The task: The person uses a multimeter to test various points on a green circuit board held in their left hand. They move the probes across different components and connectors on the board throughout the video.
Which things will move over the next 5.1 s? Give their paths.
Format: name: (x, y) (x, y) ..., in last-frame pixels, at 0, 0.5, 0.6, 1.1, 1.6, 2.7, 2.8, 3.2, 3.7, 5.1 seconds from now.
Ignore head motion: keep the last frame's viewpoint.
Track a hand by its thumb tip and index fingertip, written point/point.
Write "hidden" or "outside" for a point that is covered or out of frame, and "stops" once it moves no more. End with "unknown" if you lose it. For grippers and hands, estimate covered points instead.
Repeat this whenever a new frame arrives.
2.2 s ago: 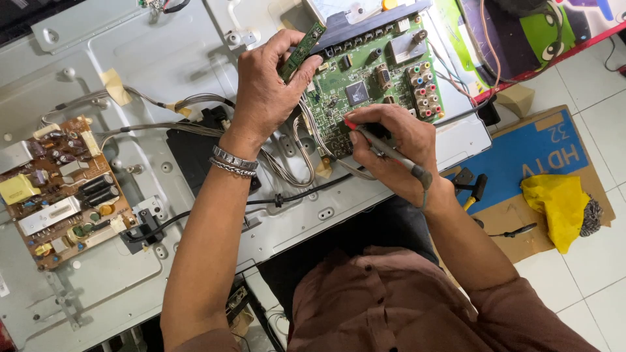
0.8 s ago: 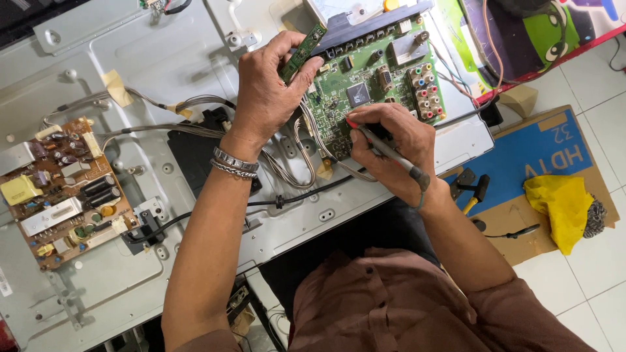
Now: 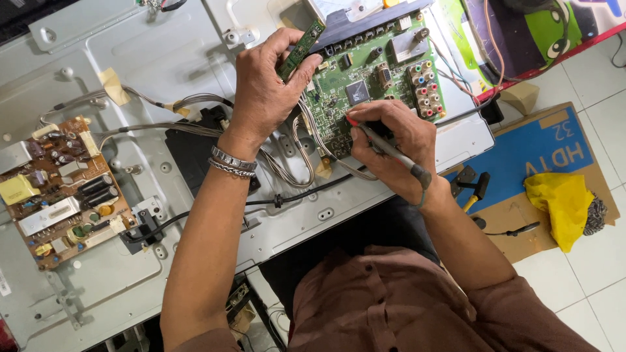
gray multimeter probe with red tip: (387, 150) (400, 160) (402, 155) (389, 151) (387, 155) (385, 154) (385, 154) (384, 154) (385, 154) (389, 160)
right hand: (354, 129)/(353, 118) (367, 145)/(367, 125) (366, 140)/(369, 118) (352, 145)/(349, 125) (350, 144)/(346, 130) (347, 146)/(342, 130) (347, 147)/(344, 130) (347, 146)/(344, 130) (347, 147)/(344, 129) (355, 145)/(350, 135)

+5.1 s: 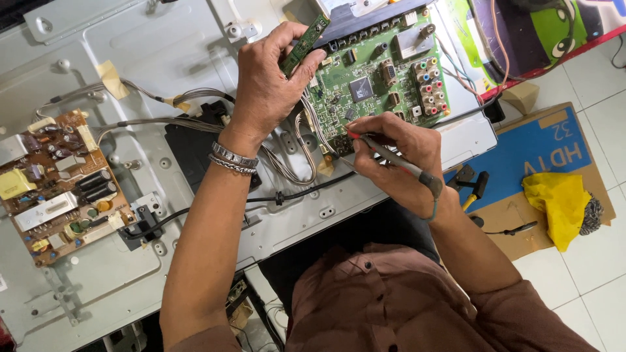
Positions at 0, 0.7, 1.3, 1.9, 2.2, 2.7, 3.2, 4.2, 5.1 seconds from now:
gray multimeter probe with red tip: (393, 158) (391, 157) (391, 157) (393, 157) (390, 152) (389, 150) (390, 151) (411, 144) (389, 91)
right hand: (358, 143)/(354, 133) (355, 150)/(370, 110) (351, 145)/(352, 134) (354, 141)/(352, 130) (351, 136)/(348, 126) (351, 140)/(348, 125) (351, 137)/(348, 127) (373, 123)/(372, 115) (354, 78)/(353, 63)

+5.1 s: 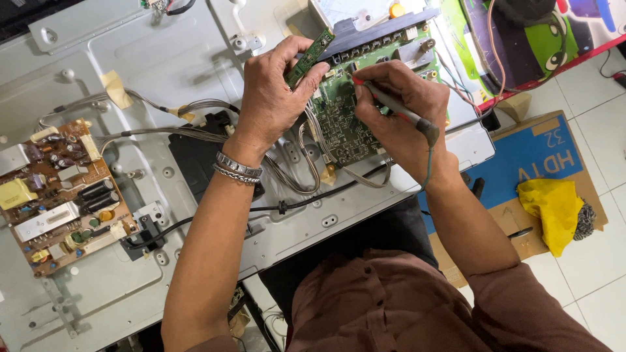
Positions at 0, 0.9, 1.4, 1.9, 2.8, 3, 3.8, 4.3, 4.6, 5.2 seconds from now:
gray multimeter probe with red tip: (392, 104) (392, 103) (393, 103) (397, 101) (396, 100) (396, 97) (376, 148) (375, 154) (374, 156) (461, 144)
right hand: (358, 91)/(357, 77) (354, 91)/(355, 77) (354, 91)/(355, 77) (358, 85)/(358, 75) (356, 85)/(356, 75) (357, 83)/(356, 72) (343, 164)/(351, 109) (341, 164)/(356, 109) (343, 165)/(353, 111) (440, 117)/(437, 87)

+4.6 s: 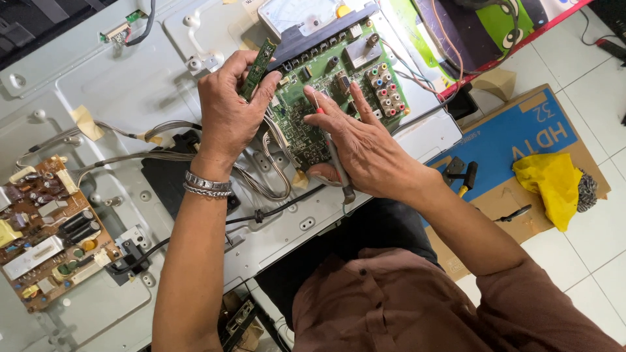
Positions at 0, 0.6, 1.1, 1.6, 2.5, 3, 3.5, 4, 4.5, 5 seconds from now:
gray multimeter probe with red tip: (335, 156) (410, 135) (424, 128) (436, 121) (422, 112) (408, 101) (374, 90) stops
right hand: (307, 169)/(305, 116) (386, 111)/(379, 82) (398, 116)/(404, 90) (411, 102)/(413, 82) (383, 102)/(402, 71) (379, 81)/(386, 57) (338, 79)/(335, 69) (337, 81)/(332, 76) stops

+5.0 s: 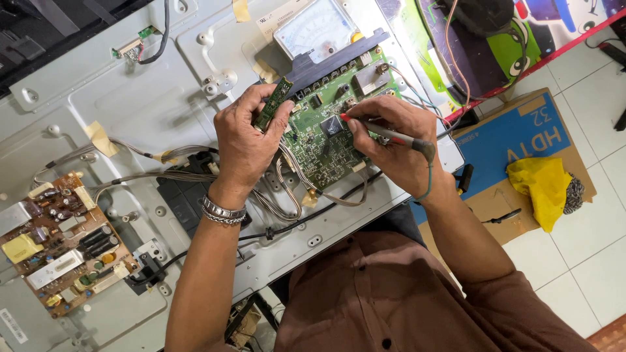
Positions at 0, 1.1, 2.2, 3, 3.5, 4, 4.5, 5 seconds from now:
gray multimeter probe with red tip: (386, 133) (387, 133) (373, 155) (344, 169) (344, 169) (345, 169) (346, 170) (364, 168)
right hand: (350, 120)/(346, 114) (350, 117)/(346, 113) (344, 132)/(343, 126) (332, 142)/(332, 138) (328, 144)/(331, 140) (330, 144)/(331, 140) (331, 142)/(332, 138) (336, 147)/(334, 129)

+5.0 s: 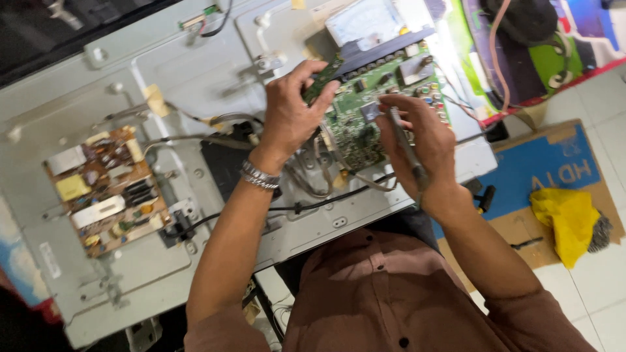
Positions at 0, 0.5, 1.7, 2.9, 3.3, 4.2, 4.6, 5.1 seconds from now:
narrow green circuit board: (322, 80) (326, 77) (330, 75) (326, 78) (325, 78) (333, 73) (335, 74) (341, 69)
gray multimeter probe with red tip: (406, 145) (369, 198) (300, 240) hidden hidden hidden hidden hidden
right hand: (381, 123)/(383, 104) (330, 183)/(322, 169) (251, 221)/(235, 217) (407, 233)/(403, 218) (400, 227)/(397, 223) (137, 144)/(166, 138) (131, 150)/(148, 156) (134, 147)/(148, 152)

